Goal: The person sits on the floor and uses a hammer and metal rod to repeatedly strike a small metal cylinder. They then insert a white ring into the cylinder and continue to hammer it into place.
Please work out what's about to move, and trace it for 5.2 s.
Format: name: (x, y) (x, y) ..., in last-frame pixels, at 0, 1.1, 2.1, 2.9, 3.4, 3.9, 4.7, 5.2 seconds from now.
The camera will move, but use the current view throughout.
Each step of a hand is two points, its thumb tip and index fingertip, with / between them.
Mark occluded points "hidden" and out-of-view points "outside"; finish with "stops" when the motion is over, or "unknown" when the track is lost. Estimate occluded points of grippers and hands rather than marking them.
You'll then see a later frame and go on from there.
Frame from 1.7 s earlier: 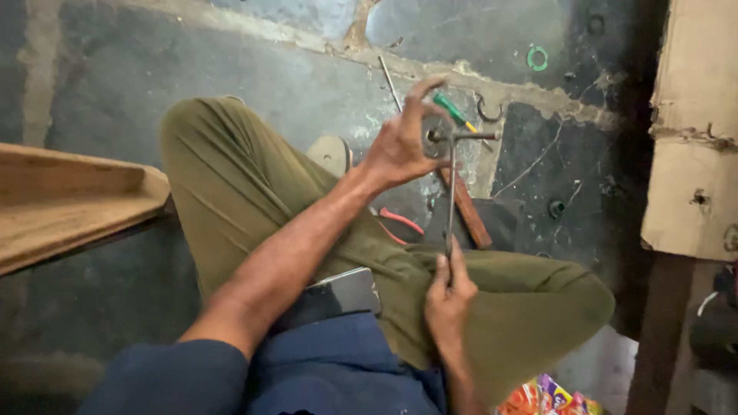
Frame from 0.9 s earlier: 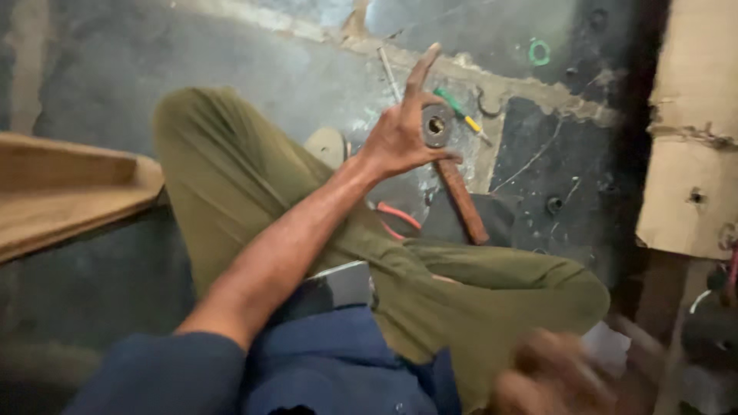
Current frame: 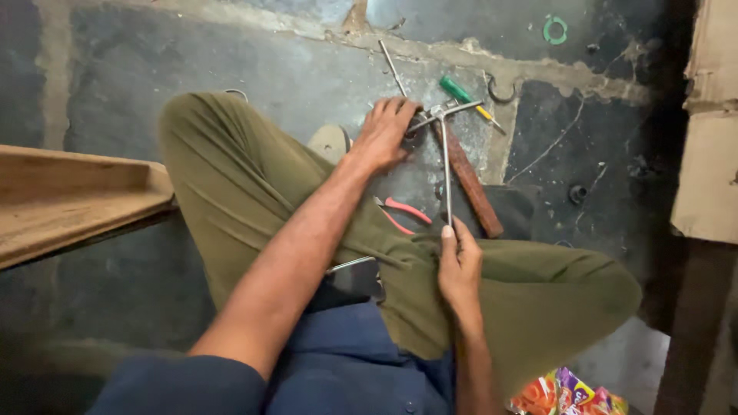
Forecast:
metal T-handle wrench: (446, 164) (448, 158) hidden (641, 297) (509, 190) (472, 157) (640, 284) (497, 125)
black metal cylinder housing: (412, 127) (419, 102) (423, 102) (424, 100) (425, 103) (421, 102) (408, 84) (393, 100)
left hand: (408, 159)/(419, 105) (444, 124)/(425, 88) (446, 123)/(427, 92) (461, 120)/(437, 84) (461, 124)/(438, 88) (454, 123)/(431, 86) (455, 98)/(420, 72) (378, 63)/(402, 93)
right hand: (446, 233)/(444, 220) (448, 229)/(457, 205) (457, 237)/(465, 204) (572, 289)/(604, 265) (504, 275)/(516, 249) (472, 262)/(482, 236) (607, 288)/(634, 257) (491, 172)/(491, 169)

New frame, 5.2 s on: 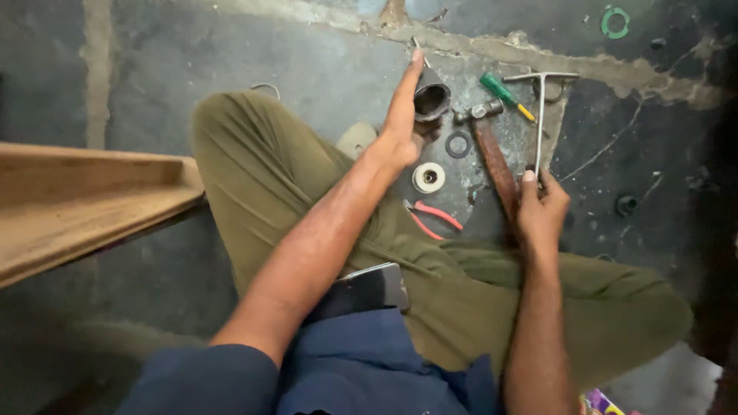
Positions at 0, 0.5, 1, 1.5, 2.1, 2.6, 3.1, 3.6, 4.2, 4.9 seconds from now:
metal T-handle wrench: (540, 124) (527, 122) (521, 116) (528, 107) stops
black metal cylinder housing: (430, 98) (430, 104) (441, 130) (425, 126) (425, 126) (425, 126) (425, 126) (425, 126) (353, 17) (442, 92)
cream coil spool with red band: (429, 178) (429, 178) (429, 178) (426, 166) (468, 226) (521, 323) (584, 406) (544, 192) (520, 172) (520, 179)
black smartphone: (363, 292) (363, 292) (363, 292) (363, 292) (363, 292) (358, 317) (413, 309) (367, 305) stops
left hand: (414, 55)/(438, 87) (429, 77)/(405, 98) (432, 106)/(400, 83) (411, 170)/(429, 140) (433, 202)/(448, 148) (397, 307)/(403, 258) (415, 336)/(403, 303) outside (344, 25)/outside (410, 108)/(441, 77)
right hand: (528, 174)/(527, 170) (503, 178)/(523, 171) (487, 171)/(516, 159) (451, 168)/(475, 139) (446, 215)/(464, 157) (485, 276)/(538, 213) (521, 327)/(604, 292) (531, 188)/(543, 171) (499, 183)/(518, 167) (494, 187)/(510, 173)

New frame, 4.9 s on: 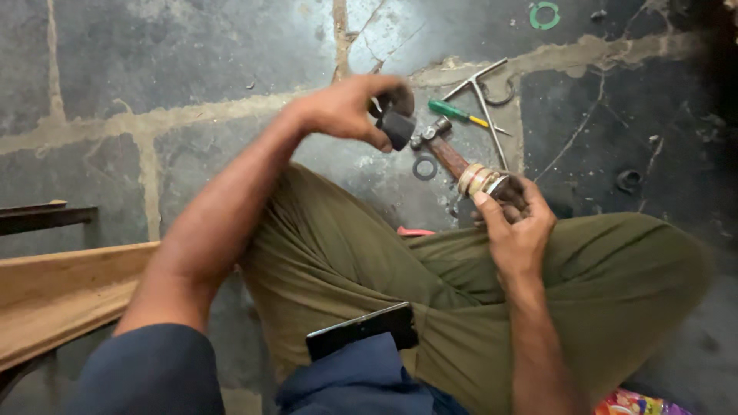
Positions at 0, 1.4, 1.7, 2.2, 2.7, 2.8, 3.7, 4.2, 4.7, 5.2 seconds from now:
black metal cylinder housing: (395, 127) (362, 136) stops
cream coil spool with red band: (481, 183) (465, 145) (471, 147) (470, 150) (463, 137) (463, 136) (449, 114) (448, 110) (435, 91) (439, 96)
wooden-handled hammer: (450, 158) (450, 158) (450, 158) (450, 158) (450, 158) (450, 158) (450, 158) (453, 156) (512, 95) (496, 115)
left hand: (381, 147)/(401, 113) (475, 178)/(471, 157) (486, 181)/(483, 143) (477, 185)/(483, 123) (469, 157)/(477, 96) (469, 153)/(475, 107) (472, 120)/(471, 127) (466, 107)/(466, 119) (425, 59)/(451, 88) (430, 57)/(451, 100)
right hand: (482, 196)/(497, 178) (481, 161)/(483, 126) (493, 160)/(488, 130) (486, 170)/(480, 130) (465, 160)/(478, 114) (463, 161)/(476, 116) (503, 127)/(510, 118) (466, 188)/(482, 165) (533, 132)/(555, 103) (521, 147)/(573, 118)

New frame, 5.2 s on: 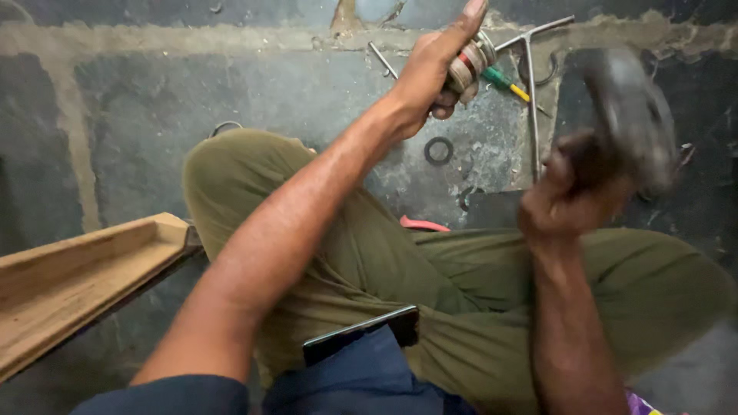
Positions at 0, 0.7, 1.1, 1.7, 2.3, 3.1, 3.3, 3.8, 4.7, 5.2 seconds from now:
cream coil spool with red band: (469, 62) (454, 63) (454, 58) (452, 41) (472, 60) (506, 94) (508, 92) (498, 90) (507, 89) (502, 103)
wooden-handled hammer: (605, 144) (540, 109) (555, 109) (520, 100) (515, 101) (519, 60) stops
left hand: (467, 8)/(478, 67) (466, 5)/(463, 72) (460, 2)/(474, 56) (476, 64)/(451, 3) (492, 93)/(480, 30) (489, 118)/(501, 63) (492, 122)/(508, 62) (496, 122)/(505, 54) (504, 100)/(526, 58) (501, 119)/(515, 74)
right hand: (563, 148)/(637, 127) (514, 128)/(565, 86) (517, 121)/(572, 91) (507, 119)/(535, 81) (499, 119)/(532, 83) (505, 117)/(509, 82) (512, 114)/(519, 84) (511, 112)/(526, 72) (534, 110)/(529, 91) (522, 115)/(525, 100)

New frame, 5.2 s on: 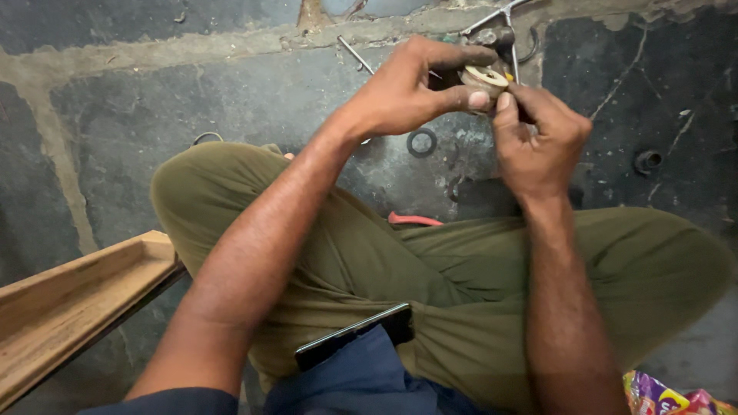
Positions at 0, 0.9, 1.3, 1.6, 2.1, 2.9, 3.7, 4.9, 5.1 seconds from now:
cream coil spool with red band: (484, 85) (478, 81) (482, 93) (474, 64) (481, 94) (477, 93) (476, 86) (480, 85) (486, 92)
left hand: (483, 103)/(495, 53) (483, 97)/(490, 57) (483, 107)/(492, 68) (466, 68)/(478, 29) (478, 103)/(492, 68) (476, 101)/(489, 72) (481, 102)/(485, 66) (477, 100)/(490, 55) (477, 105)/(492, 62)
right hand: (506, 96)/(508, 80) (499, 94)/(508, 82) (510, 105)/(518, 107) (548, 82)/(540, 77) (506, 91)/(504, 77) (502, 91)/(500, 78) (498, 94)/(515, 76) (503, 87)/(501, 67) (515, 88)/(508, 75)

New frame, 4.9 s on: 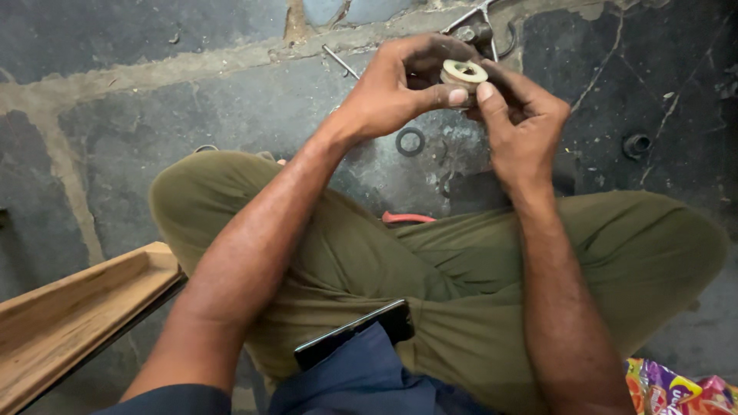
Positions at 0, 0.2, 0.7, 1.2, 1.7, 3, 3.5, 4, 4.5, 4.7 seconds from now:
cream coil spool with red band: (464, 82) (470, 89) (459, 72) (483, 71) (444, 66) (464, 71) (473, 77) (467, 74) (421, 56) (383, 30)
left hand: (461, 97)/(471, 53) (462, 102)/(474, 59) (437, 41)/(460, 67) (442, 35)/(454, 62) (442, 38)/(463, 72) (446, 61)/(472, 47) (468, 108)/(475, 24) (480, 85)/(484, 43) (397, 17)/(425, 57) outside/(380, 23)
right hand: (486, 83)/(483, 64) (499, 83)/(491, 71) (456, 100)/(484, 43) (506, 76)/(496, 58) (503, 78)/(469, 66) (477, 96)/(493, 54) (491, 93)/(501, 64) (496, 81)/(490, 77) (526, 61)/(525, 56) (446, 125)/(450, 99)

